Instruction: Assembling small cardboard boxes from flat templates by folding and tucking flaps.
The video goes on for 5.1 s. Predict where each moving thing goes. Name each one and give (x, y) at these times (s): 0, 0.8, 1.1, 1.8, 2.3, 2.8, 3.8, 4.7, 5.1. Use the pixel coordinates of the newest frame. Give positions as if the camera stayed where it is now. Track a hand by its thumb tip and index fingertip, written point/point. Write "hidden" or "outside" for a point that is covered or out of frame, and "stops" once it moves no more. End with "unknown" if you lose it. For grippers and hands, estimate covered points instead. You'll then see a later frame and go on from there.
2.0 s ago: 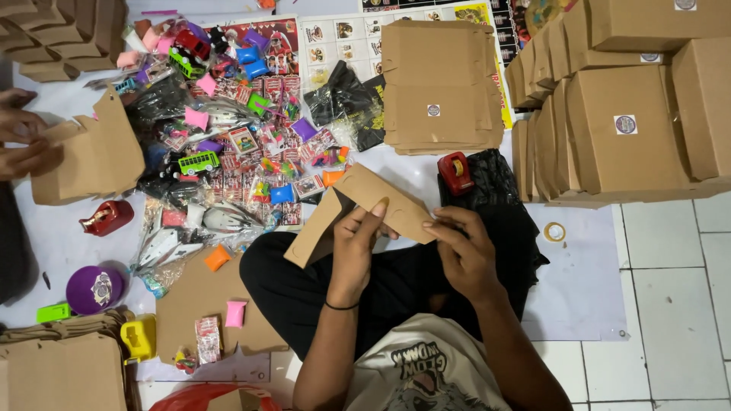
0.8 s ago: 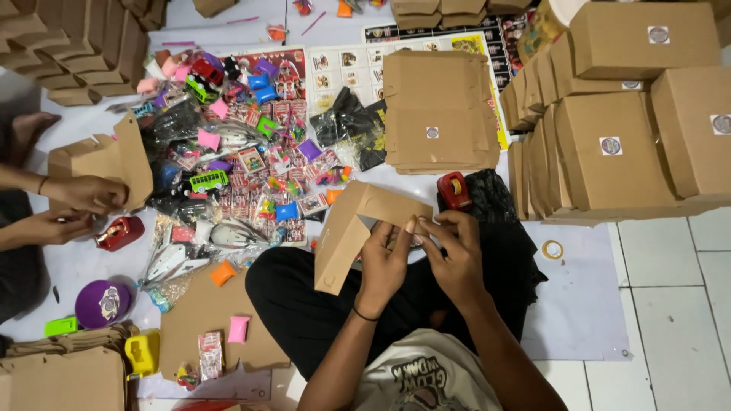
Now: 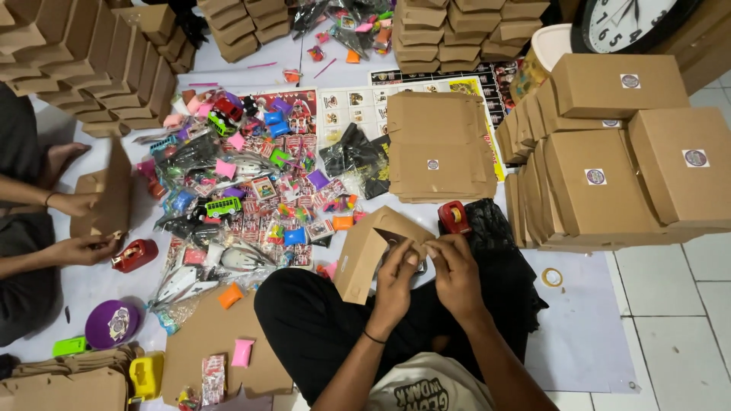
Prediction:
partly folded brown cardboard box: (372, 244) (376, 245) (370, 245) (371, 245) (374, 243) (379, 239) (375, 238) (381, 222) (382, 227)
left hand: (414, 260)/(414, 241) (412, 245)/(416, 244) (414, 243)/(412, 245) (413, 248)/(416, 247) (412, 259)/(405, 241) (413, 261)/(404, 244) (411, 262)/(401, 237) (337, 240)/(340, 228) (321, 242)/(333, 228)
right hand: (430, 249)/(423, 245) (426, 247)/(426, 246) (427, 241)/(424, 244) (424, 244)/(423, 243) (425, 248)/(421, 242) (423, 252)/(421, 247) (417, 257)/(421, 231) (433, 259)/(448, 224) (432, 262)/(449, 233)

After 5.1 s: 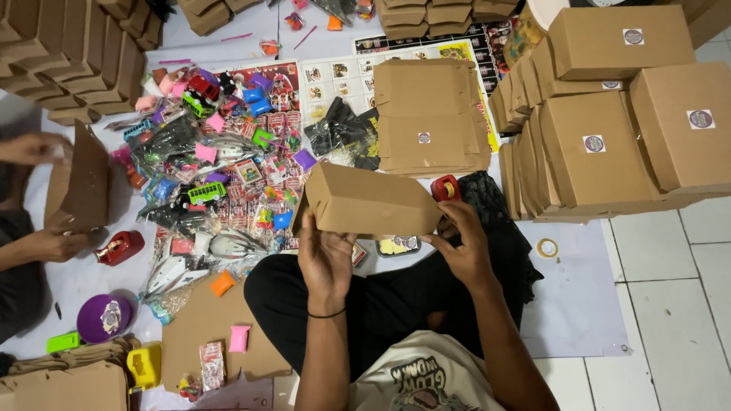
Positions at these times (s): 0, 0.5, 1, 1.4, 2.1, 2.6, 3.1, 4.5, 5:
partly folded brown cardboard box: (368, 201) (359, 198) (377, 217) (375, 220) (372, 225) (364, 225) (369, 231) (375, 220) (368, 231)
left hand: (304, 221)/(316, 205) (423, 254)/(398, 214) (404, 235)/(407, 230) (403, 238)/(407, 236) (389, 229)/(394, 253) (391, 230)/(392, 262) (391, 232)/(401, 238) (397, 241)/(400, 235) (389, 254)/(395, 230)
right hand: (422, 234)/(437, 203) (412, 241)/(426, 210) (416, 238)/(413, 226) (423, 232)/(416, 227) (408, 234)/(406, 236) (407, 234)/(405, 233) (410, 234)/(403, 229) (412, 239)/(407, 233) (403, 248)/(406, 226)

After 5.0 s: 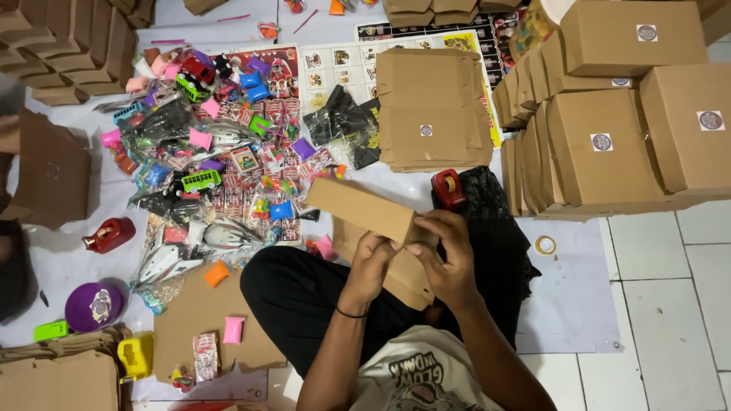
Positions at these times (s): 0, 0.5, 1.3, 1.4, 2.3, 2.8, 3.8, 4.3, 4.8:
partly folded brown cardboard box: (372, 224) (367, 233) (367, 232) (365, 232) (377, 223) (388, 208) (381, 211) (376, 213) (373, 206)
left hand: (391, 248)/(398, 224) (390, 250)/(405, 229) (394, 242)/(410, 224) (393, 243)/(409, 223) (394, 242)/(394, 216) (385, 220)/(383, 212) (405, 226)/(398, 213) (399, 229)/(399, 229) (395, 229)/(398, 222)
right hand: (409, 243)/(414, 220) (405, 248)/(405, 221) (410, 248)/(404, 213) (411, 247)/(405, 211) (409, 242)/(409, 211) (407, 242)/(432, 201) (425, 234)/(432, 206) (418, 231)/(414, 213) (414, 231)/(412, 214)

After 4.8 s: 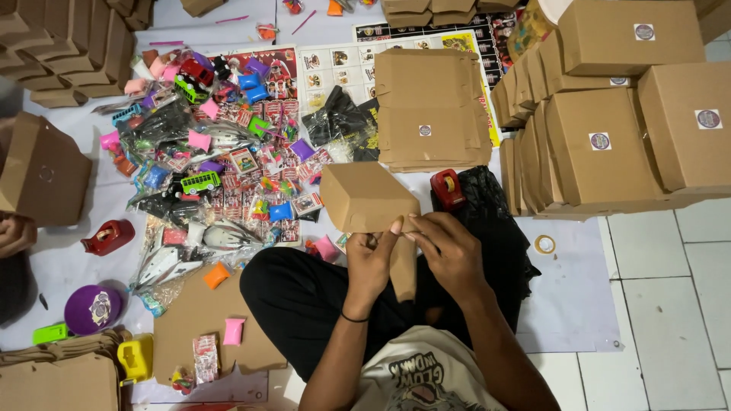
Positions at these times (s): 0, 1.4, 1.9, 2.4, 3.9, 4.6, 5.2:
partly folded brown cardboard box: (370, 208) (382, 220) (380, 221) (384, 220) (377, 218) (370, 217) (367, 224)
left hand: (393, 230)/(395, 223) (397, 237)/(389, 213) (397, 236)/(394, 216) (398, 233)/(396, 215) (400, 246)/(390, 215) (397, 248)/(385, 222) (394, 258)/(388, 237)
right hand: (412, 232)/(409, 215) (414, 237)/(409, 227) (419, 231)/(413, 228) (417, 228)/(413, 226) (415, 231)/(405, 227) (412, 233)/(403, 234) (411, 239)/(403, 220)

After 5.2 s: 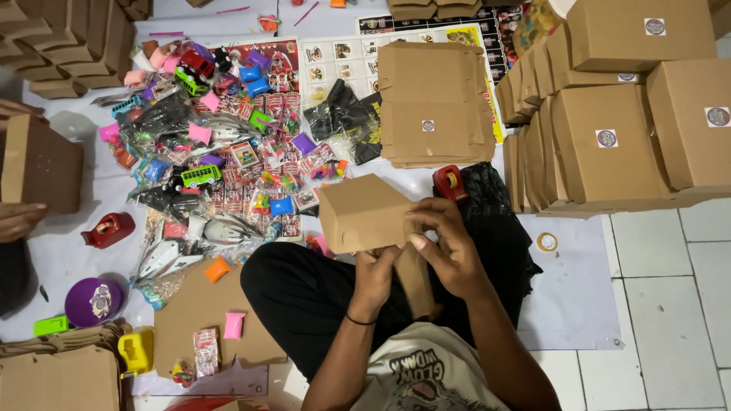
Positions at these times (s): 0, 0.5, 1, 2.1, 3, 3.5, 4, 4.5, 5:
partly folded brown cardboard box: (370, 219) (365, 217) (369, 208) (363, 206) (364, 203) (367, 201) (356, 201) (340, 212) (350, 217)
left hand: (397, 253)/(390, 232) (396, 252)/(386, 222) (389, 236)/(386, 219) (392, 240)/(376, 208) (398, 240)/(367, 196) (399, 239)/(366, 194) (386, 232)/(352, 192) (351, 222)/(327, 212) (376, 229)/(365, 216)
right hand: (415, 235)/(406, 216) (410, 236)/(404, 220) (410, 235)/(410, 214) (489, 315)/(508, 298) outside/(563, 397) unknown

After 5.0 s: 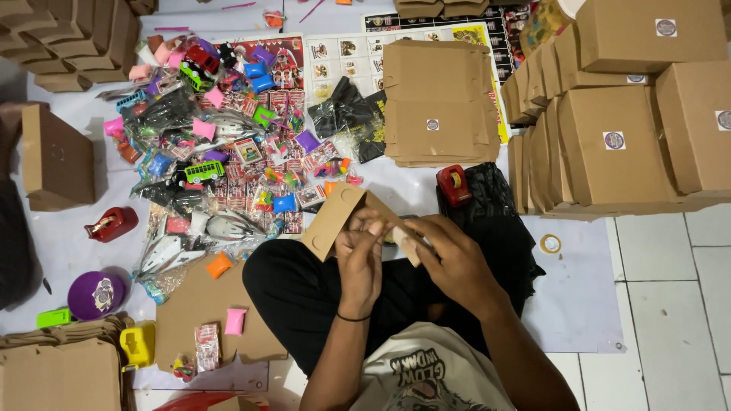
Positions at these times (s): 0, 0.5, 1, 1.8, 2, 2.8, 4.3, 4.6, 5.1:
partly folded brown cardboard box: (354, 215) (368, 208) (356, 222) (352, 229) (352, 229) (352, 231) (353, 228) stops
left hand: (381, 227)/(370, 214) (420, 246)/(416, 232) (412, 233)/(417, 235) (416, 242)/(417, 232) (416, 242)/(415, 231) (415, 245)/(411, 239) (413, 247)/(400, 227) (410, 247)/(394, 227) (410, 244)/(393, 216)
right hand: (417, 243)/(406, 221) (425, 227)/(425, 229) (425, 221)/(414, 228) (425, 219)/(417, 225) (423, 220)/(417, 225) (421, 228)/(415, 231) (425, 229)/(416, 231) (422, 228)/(415, 228) (421, 229)/(409, 224)

